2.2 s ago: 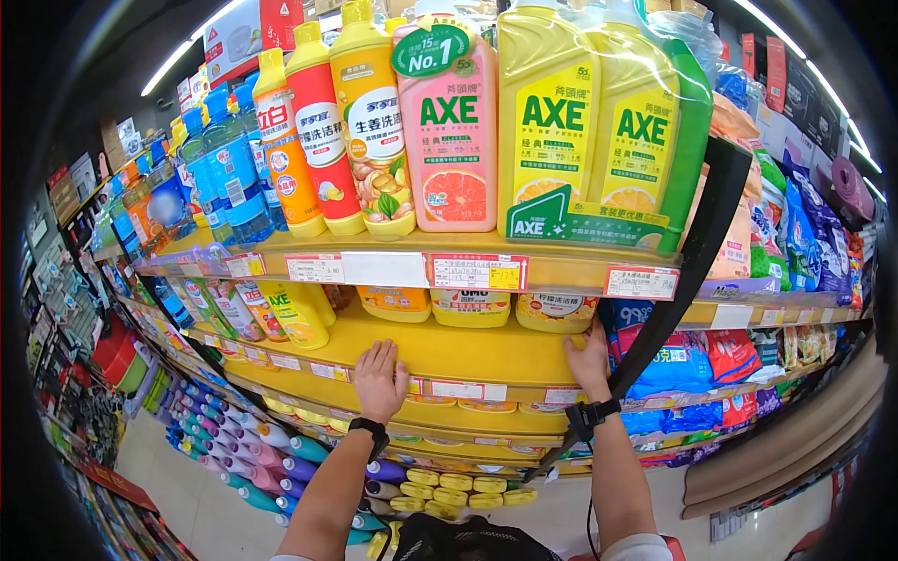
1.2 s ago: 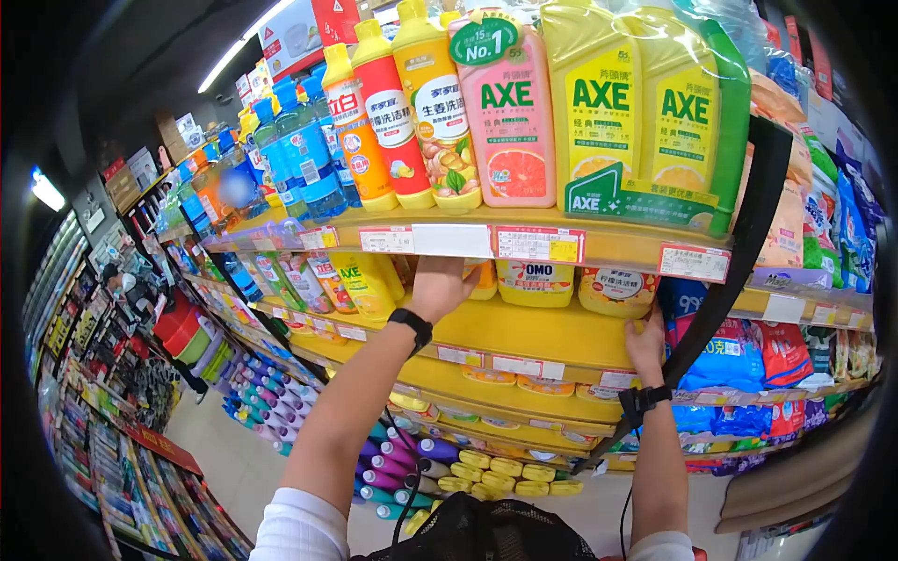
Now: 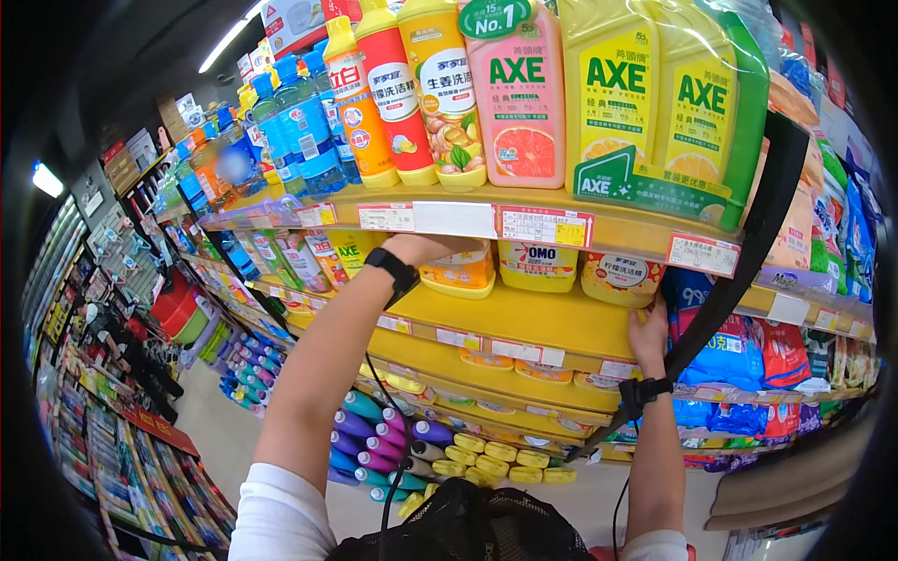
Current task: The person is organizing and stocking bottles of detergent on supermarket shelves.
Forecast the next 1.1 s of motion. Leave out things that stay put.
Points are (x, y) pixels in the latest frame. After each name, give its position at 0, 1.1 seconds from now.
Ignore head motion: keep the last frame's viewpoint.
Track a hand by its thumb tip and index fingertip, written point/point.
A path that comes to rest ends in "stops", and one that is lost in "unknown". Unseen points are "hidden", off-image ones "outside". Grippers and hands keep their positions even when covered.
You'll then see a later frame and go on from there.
lemon dish soap jug: (622, 278) (559, 268)
yellow OMO detergent jug: (537, 265) (494, 260)
left hand: (480, 241)/(477, 213) (470, 273)/(456, 224)
right hand: (635, 311)/(658, 285) (572, 286)/(602, 256)

